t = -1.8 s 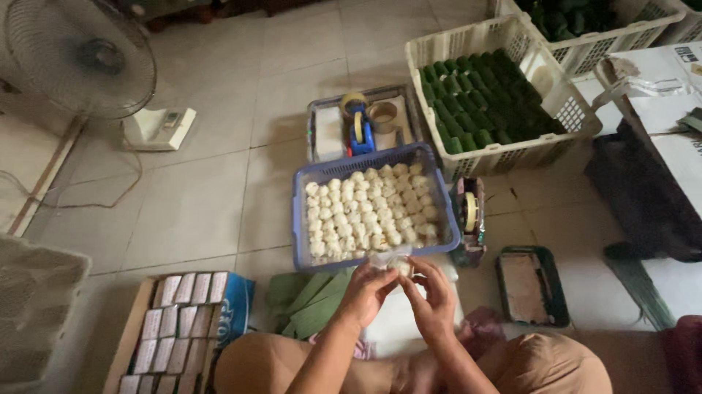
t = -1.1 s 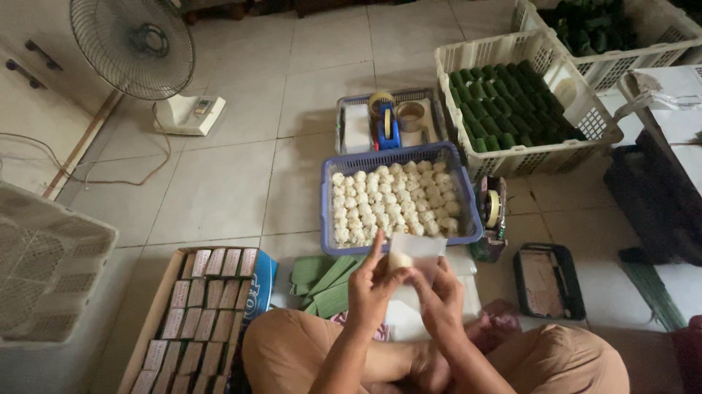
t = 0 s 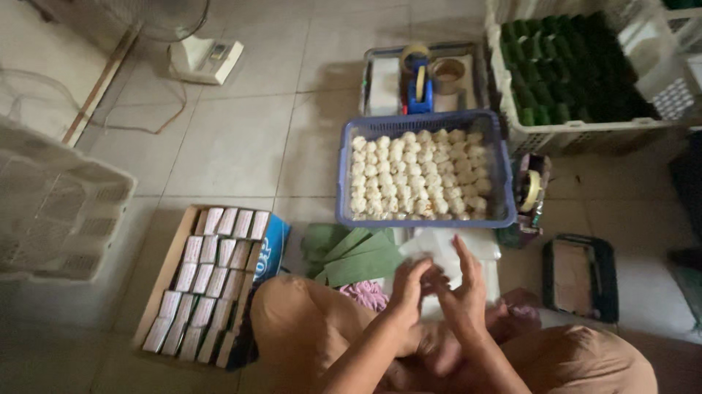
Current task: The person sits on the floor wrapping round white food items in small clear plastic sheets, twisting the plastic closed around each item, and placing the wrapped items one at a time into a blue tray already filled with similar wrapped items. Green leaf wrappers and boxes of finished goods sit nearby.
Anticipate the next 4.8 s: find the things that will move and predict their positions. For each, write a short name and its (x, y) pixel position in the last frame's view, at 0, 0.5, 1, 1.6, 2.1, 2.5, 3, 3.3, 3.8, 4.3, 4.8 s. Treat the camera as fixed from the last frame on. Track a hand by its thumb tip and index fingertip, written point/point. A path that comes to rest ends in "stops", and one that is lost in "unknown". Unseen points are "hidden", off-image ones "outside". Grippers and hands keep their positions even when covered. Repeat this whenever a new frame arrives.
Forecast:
white rice ball: (429, 274) (450, 279) (468, 268) (402, 275) hidden hidden hidden hidden hidden hidden hidden
small clear plastic sheet: (434, 253) (441, 272) (457, 265) (401, 272) hidden hidden hidden hidden hidden hidden hidden
green leaf wrapper: (364, 264) (379, 261) (363, 262) (387, 284) (424, 257) (418, 260) (437, 275) (459, 258) (450, 256) (451, 252) (431, 264)
clear plastic sleeve: hidden hidden hidden hidden hidden hidden hidden hidden (423, 246) (359, 246) (388, 251)
left hand: (427, 262)/(434, 264) (387, 279)/(367, 261) (352, 250)/(348, 253) (381, 255)/(410, 252) (415, 263)/(411, 246) (408, 269)/(410, 245) (419, 265)/(416, 261) (427, 249)/(399, 230) (407, 242)/(404, 246) (352, 253)/(348, 252) (417, 260)/(410, 251)
right hand: (436, 276)/(454, 244) (460, 272)/(450, 266) (466, 267)/(462, 255) (409, 278)/(409, 269) (426, 269)/(438, 245) (414, 279)/(427, 262) (435, 281)/(446, 276) (457, 262)/(471, 256) (450, 258)/(463, 247) (452, 245)/(464, 240) (440, 263)/(446, 259)

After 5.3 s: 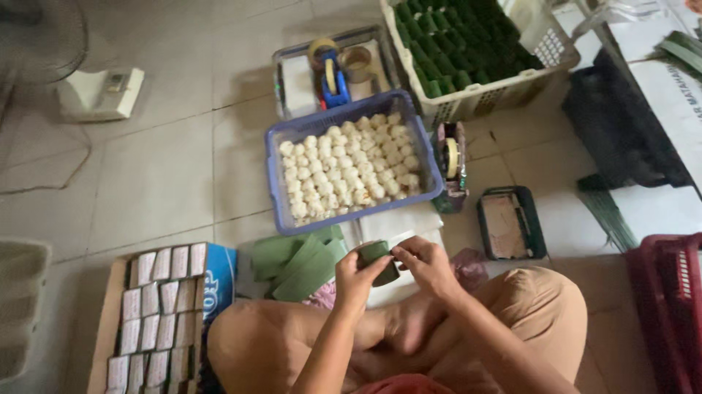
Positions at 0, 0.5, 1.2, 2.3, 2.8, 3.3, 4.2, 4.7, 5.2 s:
green leaf wrapper: (377, 262) (367, 263) (371, 268) (369, 265) (373, 267) (372, 266) (335, 274) (340, 275) (342, 275)
clear plastic sleeve: (371, 251) (405, 251) stops
left hand: (387, 260)/(380, 246) (370, 255)/(368, 245) (377, 261)/(372, 245) (374, 259)/(371, 245) (377, 259)/(374, 247) (376, 260)/(372, 246) (338, 265)/(335, 255) (342, 266)/(340, 256) (344, 266)/(343, 257)
right hand: (400, 249)/(400, 247) (495, 226)/(499, 225) (494, 219)/(498, 220) (489, 219)/(492, 216) (491, 214)/(492, 211) (508, 207)/(510, 205) (406, 255)/(406, 240) (405, 255)/(404, 240) (414, 241)/(416, 240)

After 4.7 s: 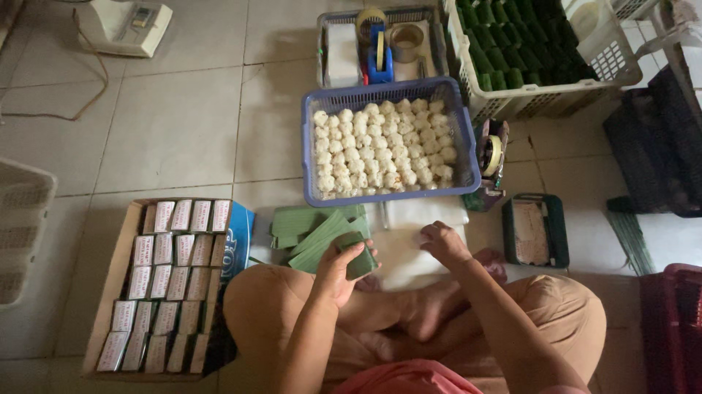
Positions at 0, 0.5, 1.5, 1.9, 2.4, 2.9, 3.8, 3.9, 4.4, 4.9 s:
green leaf wrapper: (355, 255) (358, 255) (402, 276) (403, 289) (401, 282) (371, 244) (379, 239) (379, 240) (401, 228) (413, 248)
clear plastic sleeve: (410, 243) (417, 239) (427, 285) (423, 310) (420, 305) (422, 219) (431, 211) (431, 211) hidden hidden
printed paper label: hidden hidden (412, 241) (427, 264) (423, 260) (447, 224) (383, 231) (380, 231) (403, 220) (409, 223)
left hand: (360, 246)/(357, 236) (361, 247)/(359, 238) (406, 270)/(412, 249) (401, 293)/(416, 273) (400, 290)/(412, 270) (375, 240)/(374, 228) (388, 239)/(379, 213) (387, 235)/(375, 212) (396, 235)/(391, 214) (397, 238)/(395, 235)
right hand: (418, 246)/(418, 230) (428, 233)/(430, 233) (423, 236)/(420, 237) (435, 249)/(421, 233) (432, 250)/(424, 236) (456, 222)/(457, 216) (403, 247)/(402, 240) (406, 249)/(404, 237) (417, 256)/(412, 227) (479, 187)/(479, 188)

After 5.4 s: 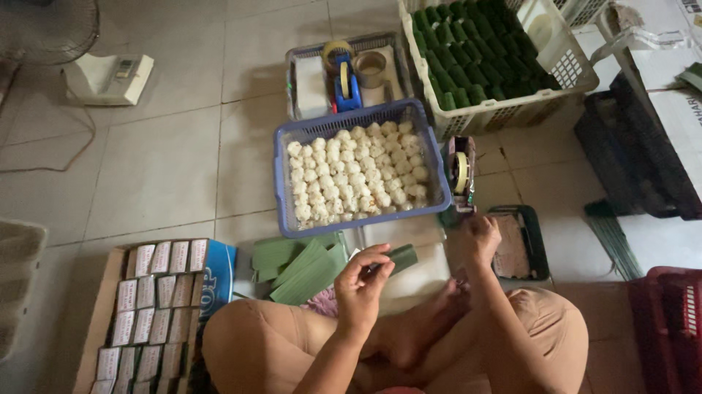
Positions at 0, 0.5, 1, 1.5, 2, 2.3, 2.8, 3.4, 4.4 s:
green leaf wrapper: (396, 260) (378, 260) (333, 287) (126, 262) (131, 262) (126, 267) stops
printed paper label: (378, 252) (383, 255) (330, 282) (123, 258) (131, 259) (126, 267) stops
printed paper label: hidden (357, 260) (357, 260) (357, 260) (357, 260) (357, 260) (376, 254) (504, 223) hidden
small clear plastic sheet: hidden hidden hidden hidden hidden hidden (374, 265) hidden (411, 199)
left hand: (390, 266)/(386, 259) (381, 278)/(381, 270) (359, 287)/(343, 266) (163, 245)/(142, 254) (169, 246)/(135, 252) (210, 238)/(186, 232) (381, 279)/(366, 278) (361, 274)/(353, 275) (399, 180)/(402, 175)
right hand: (468, 216)/(471, 214) (397, 261)/(402, 236) (379, 270)/(369, 252) (370, 270)/(365, 233) (410, 266)/(410, 250) (434, 249)/(435, 244) (382, 246)/(381, 243) (506, 226)/(523, 217) (393, 260)/(394, 252)

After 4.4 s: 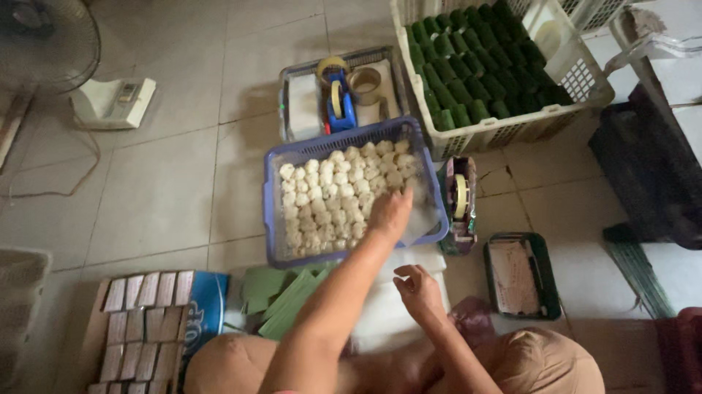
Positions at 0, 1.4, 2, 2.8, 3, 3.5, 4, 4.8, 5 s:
small clear plastic sheet: (415, 217) (371, 216) (375, 224) (403, 218) (398, 215) (402, 213) (395, 198) (349, 275) (357, 276)
white rice ball: hidden hidden hidden (406, 226) (405, 223) (402, 214) (399, 205) (353, 277) (360, 269)
left hand: (402, 196)/(405, 191) (408, 211)/(408, 213) (414, 228)/(412, 221) (410, 216)/(412, 212) (410, 217)/(411, 207) (409, 213)/(413, 203) (404, 205)/(404, 195) (347, 275)/(351, 273) (350, 270)/(351, 278)
right hand: (396, 280)/(398, 273) (407, 272)/(399, 266) (401, 273)/(396, 269) (422, 234)/(416, 218) (399, 236)/(415, 216) (395, 228)/(405, 222) (406, 210)/(406, 203) (357, 291)/(358, 262) (368, 275)/(365, 261)

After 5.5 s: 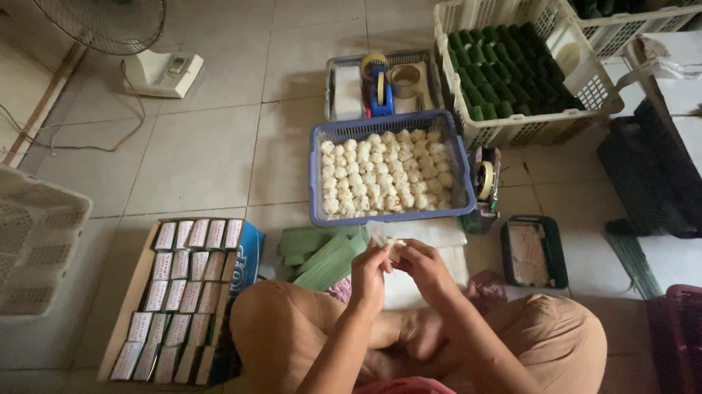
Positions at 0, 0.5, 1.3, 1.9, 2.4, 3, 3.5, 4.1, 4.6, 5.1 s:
small clear plastic sheet: (384, 238) (397, 235) (390, 217) (395, 220) (379, 259) (400, 268) (400, 260) hidden hidden hidden
white rice ball: (395, 248) (386, 253) (384, 237) (380, 238) (397, 256) (411, 272) (415, 260) hidden hidden hidden
green leaf wrapper: (328, 265) (328, 265) (328, 265) (328, 265) (328, 265) (341, 267) (334, 266) (386, 269) (390, 247) (398, 258)
left hand: (385, 246)/(384, 261) (380, 241)/(376, 223) (386, 237)/(380, 219) (388, 248)/(390, 231) (367, 251)/(388, 251) (317, 276)/(308, 272) (327, 257)/(329, 257) (378, 241)/(381, 233) (395, 254)/(378, 230) (395, 261)/(379, 230)
right hand: (404, 246)/(392, 245) (394, 262)/(388, 249) (390, 230)/(395, 220) (391, 253)/(392, 231) (394, 277)/(390, 259) (413, 276)/(409, 267) (410, 265)/(407, 252) (396, 259)/(391, 253) (402, 256)/(409, 236) (405, 259)/(406, 253)

